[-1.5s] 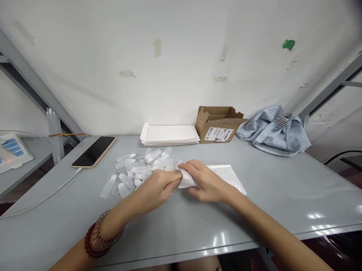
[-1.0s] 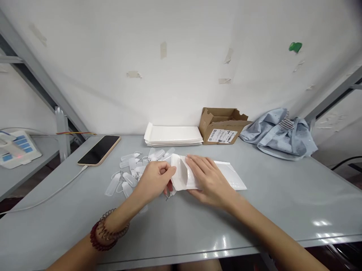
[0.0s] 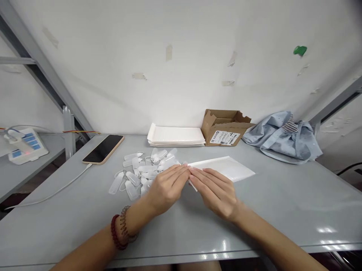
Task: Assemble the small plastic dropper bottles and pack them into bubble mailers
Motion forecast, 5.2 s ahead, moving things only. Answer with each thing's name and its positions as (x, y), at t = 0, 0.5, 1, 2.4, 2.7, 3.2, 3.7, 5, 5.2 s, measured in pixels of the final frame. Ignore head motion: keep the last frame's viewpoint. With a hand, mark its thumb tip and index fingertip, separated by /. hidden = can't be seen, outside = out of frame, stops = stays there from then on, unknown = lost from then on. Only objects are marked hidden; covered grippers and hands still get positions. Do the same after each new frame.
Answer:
white bubble mailer: (221, 170) (212, 171) (232, 183) (250, 183) (251, 183) (266, 184) stops
white bubble mailer: (177, 134) (177, 134) (177, 134) (177, 134) (177, 134) (177, 134) (175, 134) (195, 170) (196, 167)
left hand: (184, 176)/(194, 173) (182, 174)/(193, 172) (192, 181)/(192, 196) (186, 173)/(189, 166) (185, 173)/(188, 166) (169, 156)/(171, 152) (169, 156)/(171, 154) (173, 171)/(174, 170) (173, 167)/(170, 173)
right hand: (199, 184)/(190, 180) (213, 167)/(209, 168) (208, 157)/(208, 164) (219, 149)/(223, 156) (218, 149)/(219, 147) (200, 147)/(198, 142) (182, 140)/(179, 134) (195, 180)/(183, 153) (199, 173)/(185, 153)

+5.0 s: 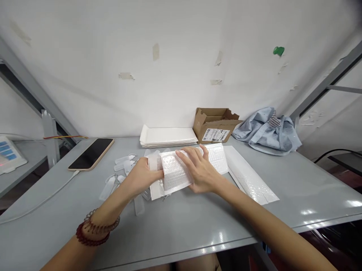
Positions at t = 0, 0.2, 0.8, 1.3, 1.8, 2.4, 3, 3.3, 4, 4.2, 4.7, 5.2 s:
white bubble mailer: (187, 169) (187, 166) (212, 152) (196, 163) (217, 147) (212, 150) (202, 157) (194, 166) (205, 152) (203, 155) (199, 159) (199, 160)
small translucent dropper bottle: (188, 167) (188, 167) (188, 167) (188, 167) (188, 167) (193, 179) (168, 168) hidden hidden hidden hidden hidden
small translucent dropper bottle: (176, 168) (176, 168) (176, 168) (176, 168) (176, 168) (176, 168) hidden hidden (182, 171) (189, 183) (179, 163) hidden
left hand: (166, 171)/(167, 171) (166, 168)/(163, 173) (172, 193)/(170, 197) (172, 174)/(171, 179) (179, 174)/(185, 169) (188, 191)/(188, 193) (169, 167)/(173, 166) (176, 174)/(184, 181) (184, 185)/(182, 180) (177, 186)/(182, 191) (170, 168)/(177, 164) (167, 164)/(174, 162)
right hand: (188, 179)/(175, 153) (192, 172)/(178, 152) (217, 156)/(201, 145) (203, 170)/(186, 160) (216, 150)/(208, 135) (212, 155)/(202, 141) (207, 162)/(193, 149) (199, 170)/(185, 159) (206, 157)/(199, 141) (206, 159)/(196, 143) (201, 163)/(189, 148) (198, 164)/(188, 149)

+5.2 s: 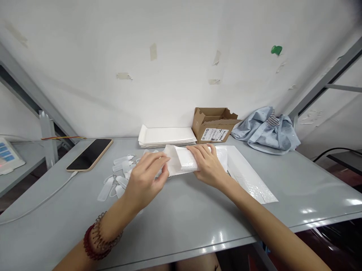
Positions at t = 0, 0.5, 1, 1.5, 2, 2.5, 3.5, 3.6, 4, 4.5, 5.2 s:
white bubble mailer: (196, 160) (196, 162) (192, 163) (192, 163) (197, 165) (193, 168) (229, 180) (228, 180) (225, 180) stops
left hand: (165, 164)/(172, 161) (168, 168)/(173, 169) (159, 158)/(159, 150) (163, 161)/(158, 149) (173, 173)/(183, 163) (167, 172)/(179, 167) (167, 169)/(171, 162) (168, 171)/(173, 163) (170, 173)/(174, 163) (173, 175)/(177, 166) (172, 176)/(178, 167)
right hand: (197, 164)/(187, 149) (193, 168)/(183, 154) (192, 168)/(183, 152) (186, 173)/(175, 167) (188, 176)/(194, 159) (194, 175)/(180, 173) (211, 150)/(213, 148) (213, 150)/(213, 151) (221, 156)/(233, 151) (216, 176)/(222, 164) (213, 174)/(218, 162)

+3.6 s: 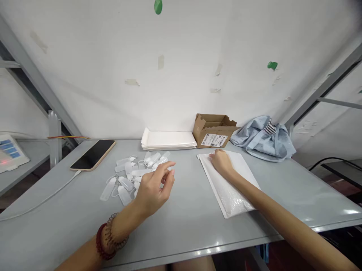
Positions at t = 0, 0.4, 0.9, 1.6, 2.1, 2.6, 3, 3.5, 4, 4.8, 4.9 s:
white bubble mailer: (227, 184) (225, 184) (225, 184) (224, 185) (221, 180) stops
white bubble mailer: (169, 139) (169, 139) (169, 139) (169, 139) (169, 139) (169, 139) (169, 138) (171, 139) (180, 149) (193, 163) (200, 159)
left hand: (172, 172)/(176, 165) (173, 175)/(178, 165) (176, 177)/(180, 168) (175, 178)/(181, 169) (175, 178)/(181, 169) (171, 173)/(177, 166) (161, 162)/(164, 155) (150, 152)/(150, 145) (154, 152)/(160, 150) unknown
right hand: (213, 155)/(213, 156) (221, 161)/(233, 157) (215, 180)/(222, 169) (213, 178)/(217, 167) (213, 174)/(218, 167) (176, 143)/(172, 135) (171, 145)/(166, 137) (170, 147)/(169, 142) (193, 159)/(182, 148) (196, 166)/(186, 155) (200, 164)/(191, 152)

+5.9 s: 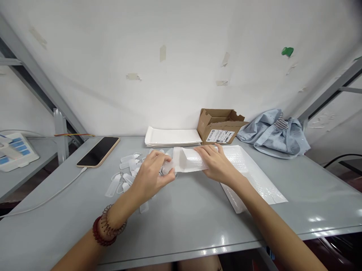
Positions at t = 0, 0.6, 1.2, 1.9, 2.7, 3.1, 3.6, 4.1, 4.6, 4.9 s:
white bubble mailer: (205, 159) (205, 160) (201, 165) (202, 164) (201, 158) (200, 159) (198, 167) (200, 164) stops
small translucent dropper bottle: (167, 166) (154, 153) (170, 171) hidden hidden hidden hidden hidden hidden hidden
small translucent dropper bottle: (149, 191) (149, 191) hidden hidden (149, 189) (150, 187) (155, 171) hidden hidden hidden
small translucent dropper bottle: (144, 205) (144, 205) (144, 205) (144, 205) (144, 205) (144, 205) (144, 205) (144, 205) (153, 197) (158, 166)
left hand: (170, 167)/(171, 163) (154, 148)/(154, 151) (174, 172)/(180, 167) (172, 173)/(177, 179) (137, 187)/(145, 185) (139, 188)/(146, 185) (159, 169)/(161, 167) (159, 177)/(161, 180) (148, 199)/(156, 200) (161, 172)/(167, 171)
right hand: (207, 163)/(195, 151) (205, 164)/(193, 152) (199, 170)/(186, 156) (199, 170)/(186, 156) (204, 165)/(194, 147) (203, 164)/(193, 148) (198, 171)/(185, 156) (201, 170)/(189, 153) (202, 168)/(191, 151) (200, 170)/(188, 154)

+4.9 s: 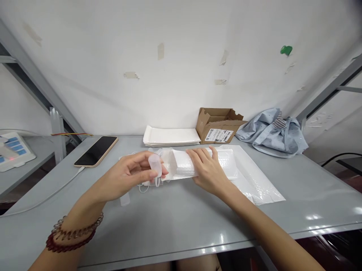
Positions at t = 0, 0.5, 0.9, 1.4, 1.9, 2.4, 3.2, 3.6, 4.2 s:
white bubble mailer: (199, 164) (196, 167) (195, 167) (193, 163) (195, 168) (199, 170) (227, 144) (245, 177) (239, 176)
small translucent dropper bottle: (155, 166) (166, 165) hidden hidden hidden hidden hidden hidden hidden
left hand: (159, 171)/(164, 170) (165, 166)/(168, 162) (167, 167)/(172, 174) (166, 163)/(162, 169) (165, 161)/(167, 173) (171, 176)/(181, 172) (163, 161)/(166, 154) (164, 164)/(167, 158) (160, 161)/(163, 155)
right hand: (198, 169)/(187, 153) (196, 171)/(184, 156) (194, 172)/(182, 157) (194, 171)/(186, 150) (182, 175)/(173, 170) (187, 177)/(183, 177) (225, 118)/(227, 125) (223, 135)/(224, 135) (220, 146)/(225, 148)

